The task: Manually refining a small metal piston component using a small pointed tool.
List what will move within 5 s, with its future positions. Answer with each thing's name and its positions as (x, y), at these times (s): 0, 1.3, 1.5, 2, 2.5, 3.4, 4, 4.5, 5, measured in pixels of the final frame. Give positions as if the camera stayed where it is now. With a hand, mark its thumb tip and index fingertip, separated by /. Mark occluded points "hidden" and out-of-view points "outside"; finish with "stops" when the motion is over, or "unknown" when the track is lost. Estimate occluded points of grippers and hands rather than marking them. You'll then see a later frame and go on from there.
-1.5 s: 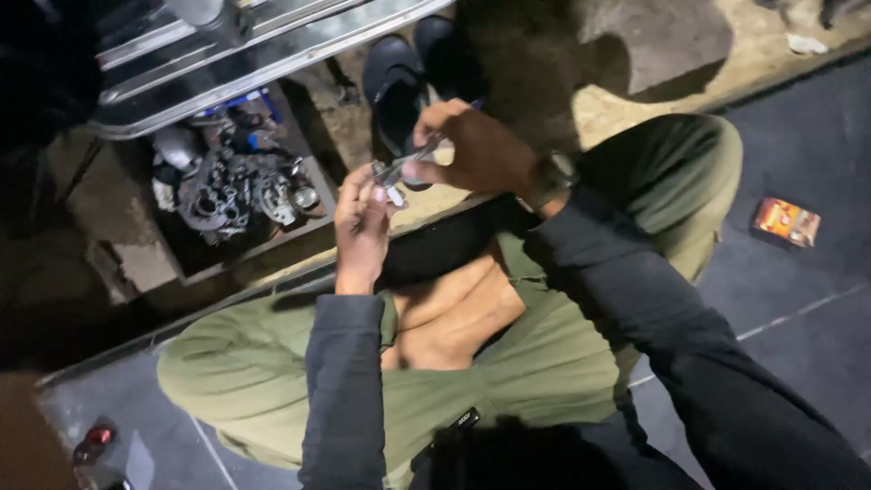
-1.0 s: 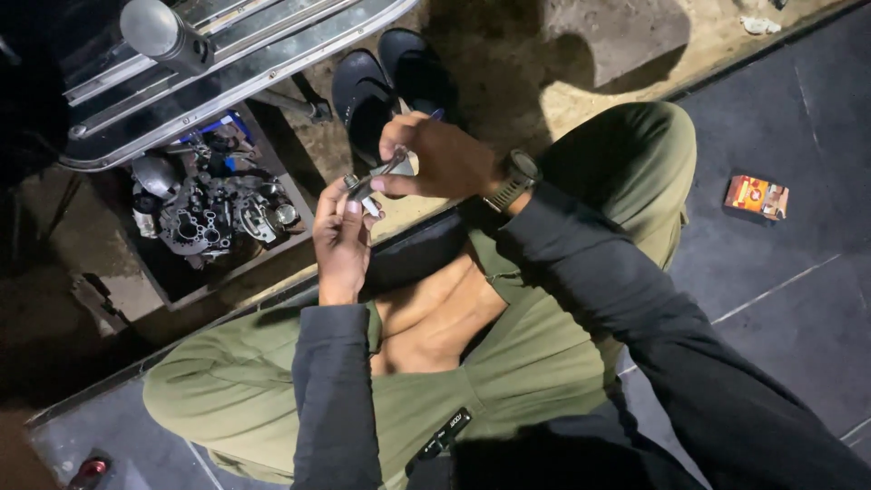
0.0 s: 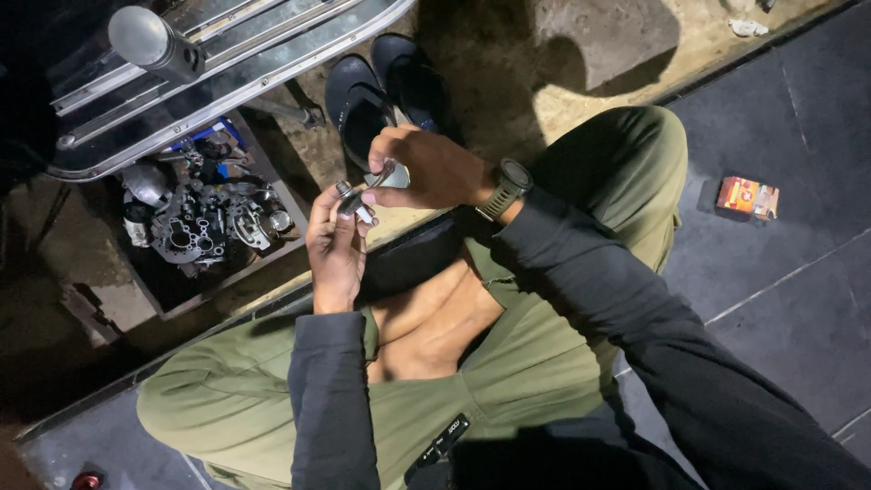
right hand: (371, 200)/(380, 173) (370, 207)/(376, 174) (372, 202)/(378, 169) (370, 200)/(379, 170) (368, 204)/(377, 175) (371, 195)/(379, 161) (377, 180)/(385, 157) (378, 190)/(383, 161) (375, 202)/(376, 166)

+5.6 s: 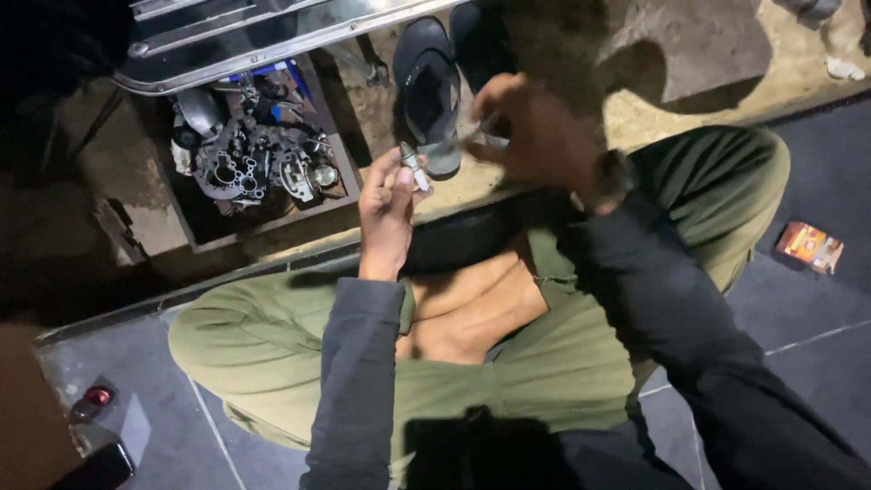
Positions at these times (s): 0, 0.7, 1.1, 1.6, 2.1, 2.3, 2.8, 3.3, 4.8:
small pointed blade tool with blue handle: (493, 121) (473, 131) (471, 137) (492, 117) (472, 131) (478, 125) (490, 116) (473, 135) (488, 119)
right hand: (474, 152)/(480, 122) (460, 154)/(466, 127) (448, 168)/(456, 134) (465, 138)/(479, 102) (445, 166)/(455, 127) (448, 156)/(459, 115) (463, 145)/(475, 101) (454, 165)/(454, 123) (467, 140)/(479, 90)

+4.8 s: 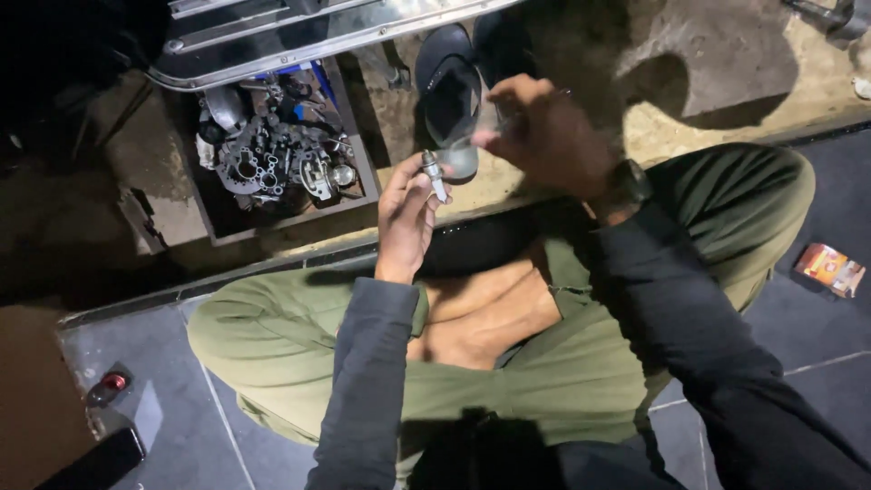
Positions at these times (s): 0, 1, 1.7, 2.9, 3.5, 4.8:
small pointed blade tool with blue handle: (505, 124) (509, 108) (526, 101) (488, 131) stops
left hand: (425, 183)/(428, 156) (434, 183)/(432, 158) (426, 185)/(424, 157) (449, 188)/(442, 159) (444, 186)/(437, 157) (435, 181)/(428, 155)
right hand: (483, 144)/(497, 95) (483, 135)/(493, 86) (495, 123)/(511, 69) (457, 164)/(476, 151) (462, 155)/(481, 152) (467, 146)/(485, 142)

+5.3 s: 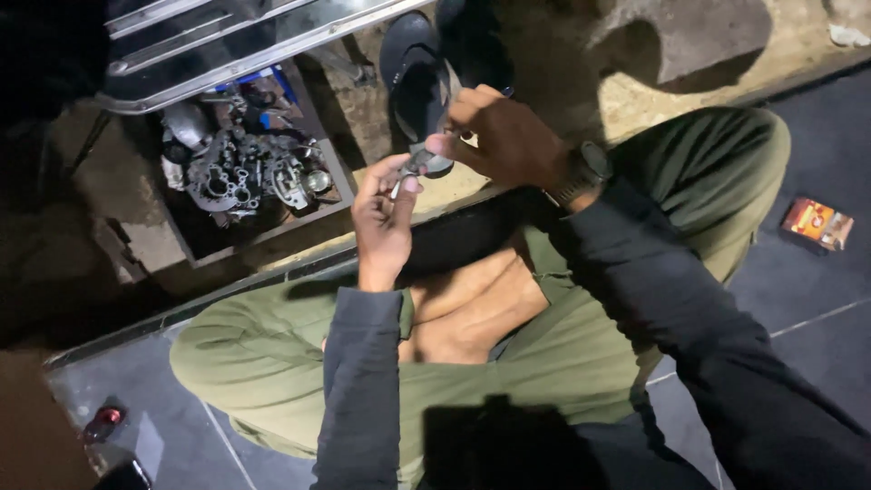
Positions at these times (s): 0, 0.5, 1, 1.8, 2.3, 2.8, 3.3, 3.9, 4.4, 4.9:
spark plug with white ceramic insulator: (406, 176) (413, 172) (407, 167) (402, 168) (401, 171) (394, 172) (396, 178) (394, 186) stops
small pointed blade tool with blue handle: (461, 132) (463, 138) (461, 129) (467, 119) (457, 128) (475, 110) (458, 128) stops
left hand: (415, 185)/(406, 159) (418, 186)/(408, 157) (418, 184)/(407, 154) (413, 182)/(404, 154) (410, 184)/(405, 157) (399, 179)/(393, 161) (405, 182)/(404, 165) (385, 175)/(400, 175) (383, 176)/(392, 182) (384, 174)/(389, 175)
right hand: (433, 149)/(452, 139) (431, 161)/(453, 152) (433, 156)/(451, 139) (439, 140)/(468, 124) (427, 168)/(453, 150) (438, 131)/(479, 111) (435, 160)/(449, 142) (432, 160)/(451, 147) (425, 167)/(445, 152) (432, 157)/(452, 143)

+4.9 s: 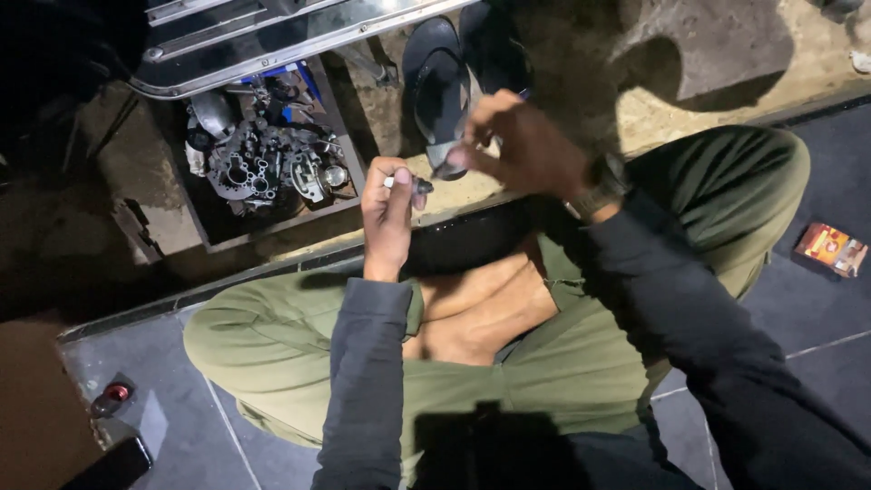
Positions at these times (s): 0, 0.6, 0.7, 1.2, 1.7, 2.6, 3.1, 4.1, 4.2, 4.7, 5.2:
spark plug with white ceramic insulator: (410, 184) (410, 188) (414, 188) (418, 193) (418, 191) (417, 191) (421, 186) (421, 188) (420, 187) (422, 180) (427, 175)
small pointed blade tool with blue handle: (479, 136) (485, 129) (469, 150) (483, 137) (475, 145) (468, 158) (481, 143) (475, 143) (466, 153) (481, 133) (477, 138)
left hand: (404, 174)/(409, 176) (406, 178)/(406, 181) (407, 174)/(415, 182) (419, 181)/(421, 191) (417, 179)/(419, 186) (420, 183)/(417, 180) (414, 184)/(420, 178) (403, 174)/(421, 145) (403, 172)/(413, 137) (408, 175)/(405, 141) (414, 174)/(421, 144)
right hand: (453, 160)/(473, 147) (450, 157)/(480, 138) (438, 188)/(459, 171) (449, 171)/(474, 148) (444, 185)/(464, 163) (446, 198)/(458, 162) (453, 182)/(467, 146) (447, 182)/(459, 145) (437, 194)/(451, 160) (451, 168)/(470, 136) (443, 180)/(462, 145)

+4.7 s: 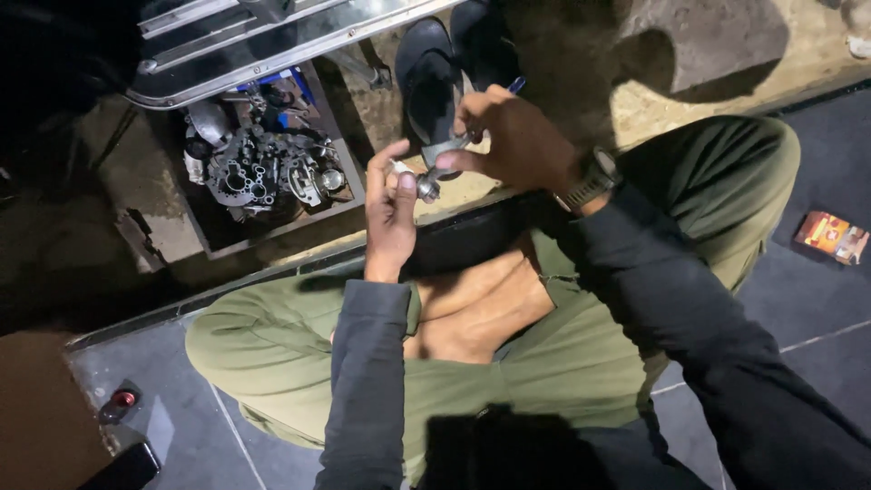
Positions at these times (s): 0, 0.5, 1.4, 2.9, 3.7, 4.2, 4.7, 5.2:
left hand: (402, 177)/(399, 142) (408, 176)/(415, 145) (436, 197)/(418, 144) (436, 199)/(412, 166) (437, 197)/(414, 166) (437, 197)/(413, 168) (433, 190)/(407, 169) (432, 186)/(406, 168)
right hand: (444, 168)/(462, 136) (436, 181)/(455, 145) (436, 179)/(448, 142) (431, 188)/(455, 157) (431, 173)/(458, 144) (431, 170)/(461, 146) (429, 167)/(457, 148) (425, 182)/(456, 156)

